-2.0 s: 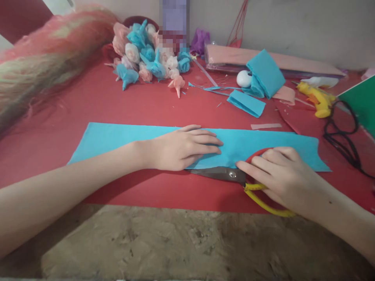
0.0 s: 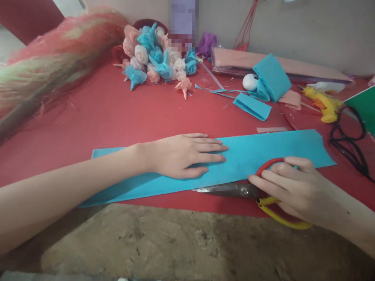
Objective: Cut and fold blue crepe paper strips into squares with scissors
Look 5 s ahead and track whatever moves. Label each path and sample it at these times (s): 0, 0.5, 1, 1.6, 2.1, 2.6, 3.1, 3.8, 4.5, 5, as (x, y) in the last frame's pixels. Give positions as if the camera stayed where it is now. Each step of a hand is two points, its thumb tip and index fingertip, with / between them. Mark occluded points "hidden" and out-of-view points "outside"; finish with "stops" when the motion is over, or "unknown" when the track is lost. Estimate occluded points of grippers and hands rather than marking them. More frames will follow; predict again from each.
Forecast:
scissors with red and yellow handles: (255, 192) (248, 190) (243, 194) (236, 191) (236, 197) (225, 197) (221, 199) (253, 198) (239, 193) (244, 201)
long blue crepe paper strip: (210, 162) (210, 163) (211, 163) (211, 163) (212, 162) (213, 163) (214, 162) (235, 160) stops
right hand: (271, 182)/(250, 180) (263, 186)/(241, 175) (257, 184)/(242, 183) (248, 187)/(231, 178) (247, 188)/(233, 186) (238, 194)/(221, 181) (233, 191)/(213, 183) (267, 196)/(237, 176) (246, 194)/(228, 171) (256, 197)/(235, 179)

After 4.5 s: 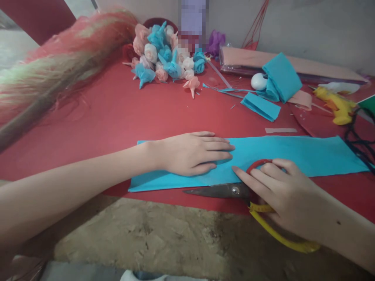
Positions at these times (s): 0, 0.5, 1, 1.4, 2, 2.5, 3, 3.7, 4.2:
scissors with red and yellow handles: (247, 193) (252, 201) (234, 194) (234, 201) (222, 197) (217, 202) (232, 201) (244, 201) (231, 194)
long blue crepe paper strip: (244, 160) (244, 160) (243, 160) (243, 160) (243, 160) (243, 160) (255, 159) (260, 159) (260, 159)
right hand: (254, 194)/(236, 171) (264, 197)/(242, 179) (246, 194)/(227, 175) (249, 193)/(230, 187) (237, 199)/(219, 179) (232, 196)/(210, 185) (244, 196)/(220, 180) (258, 200)/(233, 179) (246, 194)/(223, 173)

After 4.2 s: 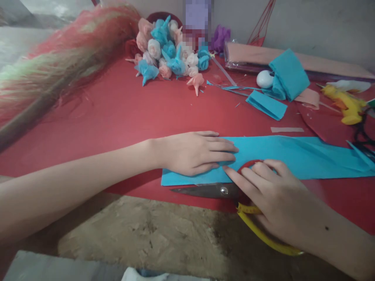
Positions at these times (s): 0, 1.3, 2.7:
scissors with red and yellow handles: (236, 194) (225, 200) (231, 212)
right hand: (251, 194)/(228, 173) (242, 191)/(224, 184) (250, 199)/(229, 195)

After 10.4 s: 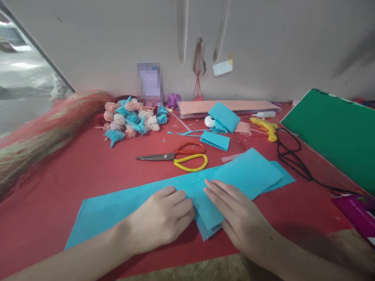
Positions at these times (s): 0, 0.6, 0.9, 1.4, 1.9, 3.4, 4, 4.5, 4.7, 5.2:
long blue crepe paper strip: (179, 199) (179, 199) (179, 199) (179, 199) (179, 199) (179, 199) (179, 199) (179, 199) (177, 205) (169, 209)
second blue crepe paper strip: (234, 186) (233, 189) (233, 190) (233, 189) (232, 192) (227, 192) (227, 189) (225, 192) (212, 205) (202, 212)
left hand: (193, 212)/(188, 215) (187, 226)/(187, 229) (189, 227)/(187, 227) (189, 231)/(195, 215) (193, 226)/(198, 219) (198, 220)/(207, 211) (196, 216)/(208, 207) (195, 219)/(199, 215) (177, 247)/(181, 240) (153, 250)/(183, 236)
right hand: (227, 211)/(202, 191) (223, 230)/(199, 209) (212, 242)/(196, 212) (207, 255)/(194, 212) (217, 231)/(207, 194) (248, 181)/(244, 156) (247, 182)/(245, 156) (247, 183)/(246, 156) (240, 205)/(235, 173) (242, 213)/(234, 181)

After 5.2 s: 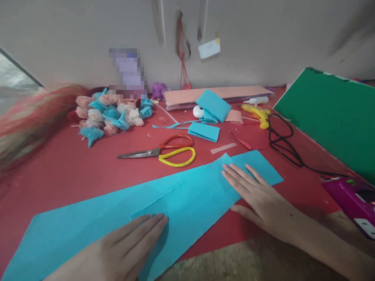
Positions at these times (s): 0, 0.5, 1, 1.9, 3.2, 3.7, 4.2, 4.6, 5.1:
second blue crepe paper strip: (187, 209) (187, 209) (188, 210) (187, 209) (190, 204) (191, 206) (207, 194) (206, 193) (197, 214)
left hand: (135, 254)/(166, 237) (135, 254)/(168, 240) (184, 224)/(190, 222) (226, 184)/(228, 165) (231, 269)/(223, 263) unknown
right hand: (230, 206)/(222, 174) (234, 199)/(229, 168) (232, 199)/(233, 164) (264, 226)/(255, 190) (234, 173)/(245, 175) (234, 176)/(253, 178) (241, 154)/(243, 151) (243, 148)/(239, 152) (209, 240)/(181, 225)

